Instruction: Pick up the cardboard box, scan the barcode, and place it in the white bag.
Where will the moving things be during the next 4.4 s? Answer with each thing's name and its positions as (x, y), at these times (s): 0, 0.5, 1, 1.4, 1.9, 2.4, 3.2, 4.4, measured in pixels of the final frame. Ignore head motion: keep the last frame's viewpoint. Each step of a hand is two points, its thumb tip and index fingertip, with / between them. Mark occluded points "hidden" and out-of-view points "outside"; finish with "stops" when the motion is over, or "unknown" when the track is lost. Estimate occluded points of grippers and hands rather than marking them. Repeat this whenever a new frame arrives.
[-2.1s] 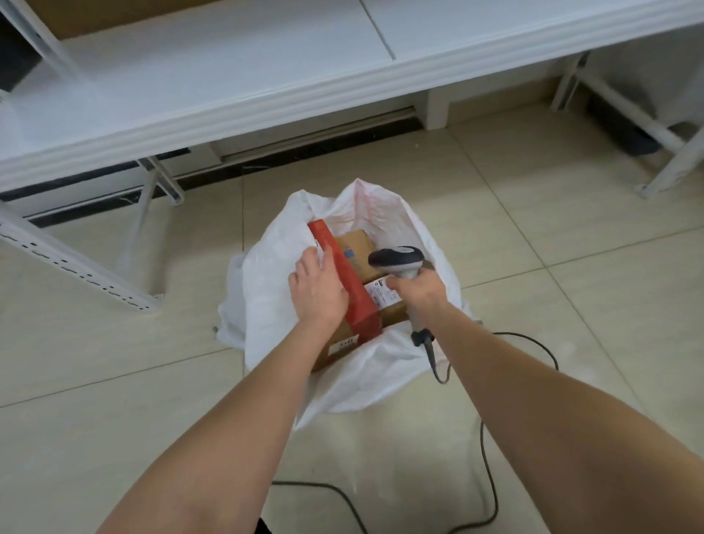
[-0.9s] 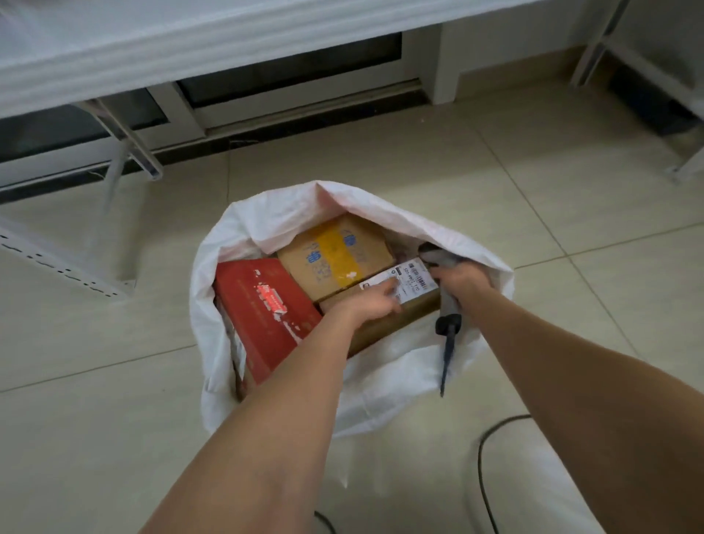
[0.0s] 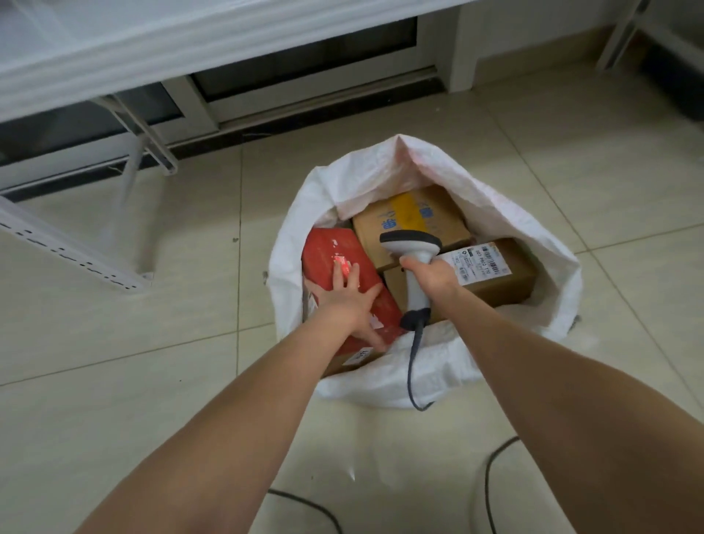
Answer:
gray corded barcode scanner: (414, 271) (419, 281) (444, 274) (448, 279) (443, 296) (583, 223) hidden hidden
red-topped box: (348, 293) (348, 271) (348, 271) (350, 316) (340, 294) (350, 279) hidden hidden
left hand: (384, 342)/(381, 281) (388, 375)/(384, 333) (370, 346)/(365, 347) (374, 356)/(382, 302) (372, 330)/(364, 284) (415, 175)/(411, 178) unknown
right hand: (401, 256)/(417, 265) (402, 267)/(413, 275) (426, 253)/(449, 265) (430, 259)/(443, 272) (425, 277)/(437, 288) (544, 198)/(545, 226) unknown

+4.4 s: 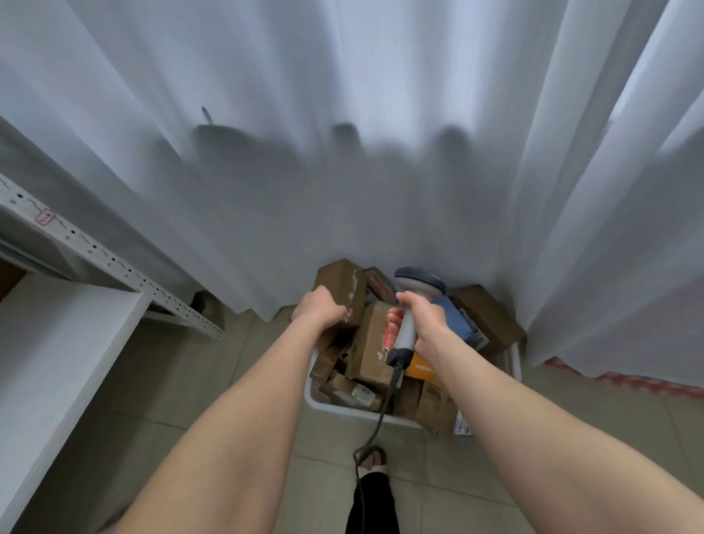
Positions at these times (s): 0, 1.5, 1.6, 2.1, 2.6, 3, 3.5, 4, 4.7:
gray corded barcode scanner: (411, 310) (402, 263) (428, 264) (512, 286) (471, 312) (457, 313) (438, 306) (447, 283) (439, 355)
worn taped cardboard box: (341, 291) (351, 250) (360, 246) (395, 251) (355, 265) (343, 248) (321, 268) (344, 281) (305, 265)
left hand: (342, 309)/(324, 296) (342, 258)/(314, 221) (345, 261)/(316, 209) (352, 148)/(368, 211) (317, 204)/(326, 254) (294, 256)/(306, 264) (238, 283)/(276, 304) (313, 324)/(293, 265) (317, 329)/(262, 252)
right hand: (394, 299)/(395, 306) (391, 239)/(398, 260) (418, 237)/(422, 262) (504, 221)/(451, 248) (421, 274)/(420, 266) (408, 264)/(406, 266) (384, 286)/(392, 273) (378, 297)/(392, 269) (384, 342)/(393, 339)

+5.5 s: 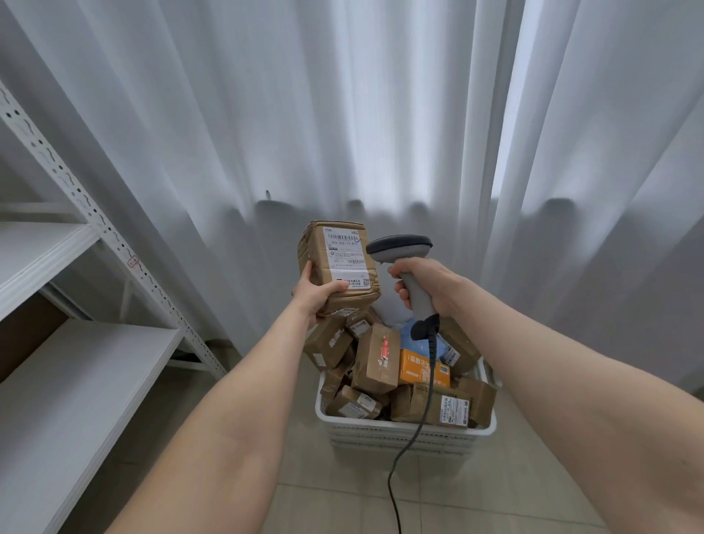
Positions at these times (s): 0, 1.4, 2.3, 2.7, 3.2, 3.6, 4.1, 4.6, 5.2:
gray corded barcode scanner: (411, 279) outside outside outside outside outside (288, 494) (447, 388) (429, 319)
worn taped cardboard box: (339, 265) outside outside outside outside stops
left hand: (349, 284)/(314, 262) outside outside outside outside outside (239, 472)/(239, 457) (391, 379)/(383, 369) (391, 330)/(375, 325)
right hand: (389, 274)/(390, 275) outside outside outside outside outside (265, 479)/(270, 489) (430, 367)/(428, 379) (415, 311)/(417, 319)

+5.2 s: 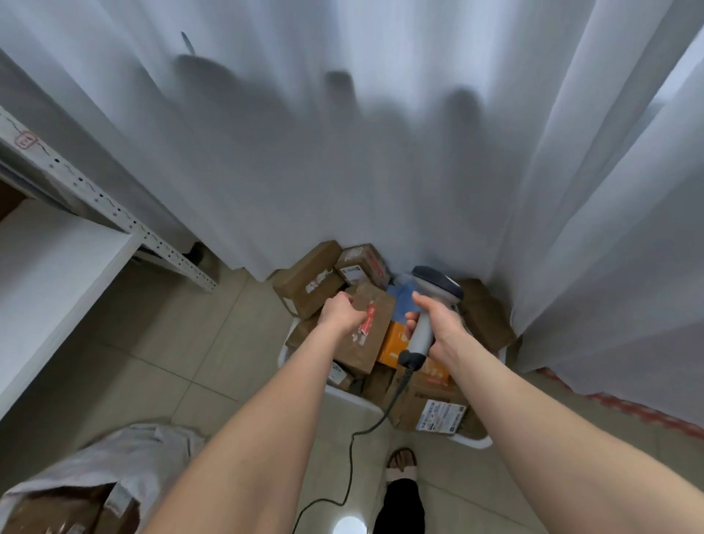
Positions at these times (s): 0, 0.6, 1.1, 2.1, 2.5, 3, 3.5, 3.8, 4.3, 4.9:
gray corded barcode scanner: (428, 313) (401, 294) (399, 268) (383, 211) (405, 196) (358, 181) (323, 186) (324, 154) (361, 149) (374, 137)
cardboard box marked 4432: (362, 326) (364, 329) (354, 288) (326, 225) (307, 213) (248, 167) (226, 146) (247, 158) (286, 172) (287, 181)
left hand: (366, 313)/(348, 296) (376, 295)/(352, 285) (358, 239)/(329, 249) (341, 212)/(273, 217) (250, 175)/(248, 194) (116, 47)/(139, 102) (215, 174)/(187, 153) (237, 190)/(211, 154) (270, 193)/(252, 160) (268, 195)/(253, 170)
right hand: (408, 296)/(409, 307) (385, 283)/(388, 294) (383, 259)/(382, 264) (360, 213)/(364, 209) (376, 185)/(379, 192) (318, 179)/(329, 178) (283, 177)/(302, 175) (289, 151)/(296, 152) (325, 141)/(331, 149) (334, 136)/(341, 135)

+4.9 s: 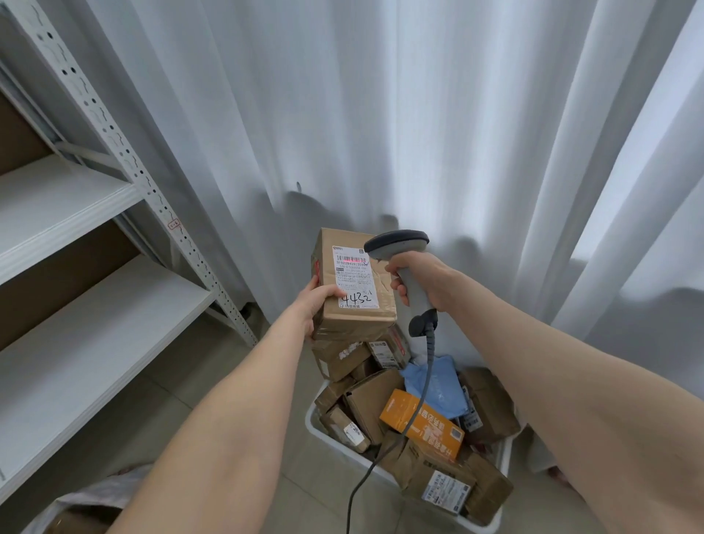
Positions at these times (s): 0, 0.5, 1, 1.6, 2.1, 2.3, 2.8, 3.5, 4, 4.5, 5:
gray corded barcode scanner: (409, 275) (375, 275) (331, 284) (166, 376) (12, 496) (2, 519) outside outside outside (140, 528) (144, 520)
cardboard box marked 4432: (353, 283) (322, 287) (272, 299) (74, 426) outside outside outside outside outside outside (132, 532)
left hand: (345, 293)/(335, 275) (318, 298)/(308, 278) (269, 300)/(259, 296) (78, 415)/(74, 428) outside outside outside outside outside outside outside/(137, 515)
right hand: (389, 272)/(393, 273) (353, 269)/(357, 273) (310, 277)/(315, 281) (136, 379)/(146, 383) outside outside outside outside outside outside (134, 530)/(131, 529)

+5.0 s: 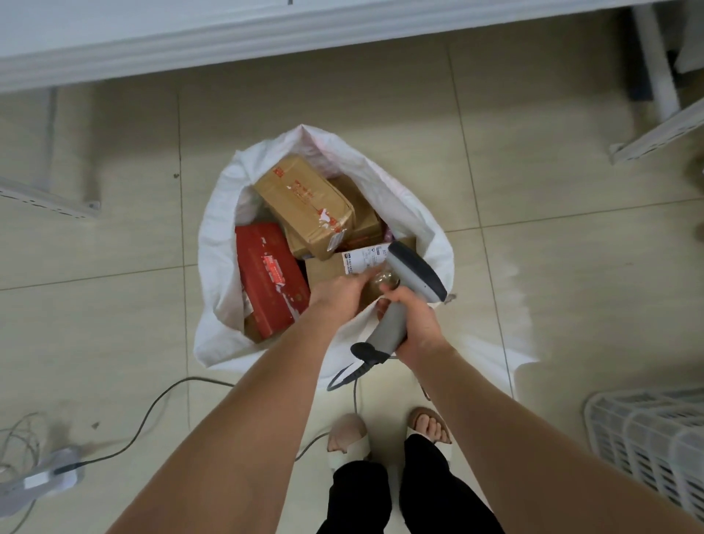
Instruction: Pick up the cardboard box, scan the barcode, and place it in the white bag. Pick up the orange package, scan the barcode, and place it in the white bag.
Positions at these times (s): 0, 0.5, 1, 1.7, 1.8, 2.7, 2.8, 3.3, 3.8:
gray corded barcode scanner: (400, 301) (415, 305) (505, 283) hidden hidden hidden hidden outside outside
cardboard box marked 4432: (372, 291) (364, 296) (388, 342) hidden hidden hidden hidden hidden hidden
left hand: (360, 289)/(379, 263) (336, 296)/(339, 287) (348, 217)/(352, 209) unknown
right hand: (380, 297)/(379, 293) (391, 308)/(397, 301) (448, 283)/(460, 282) unknown

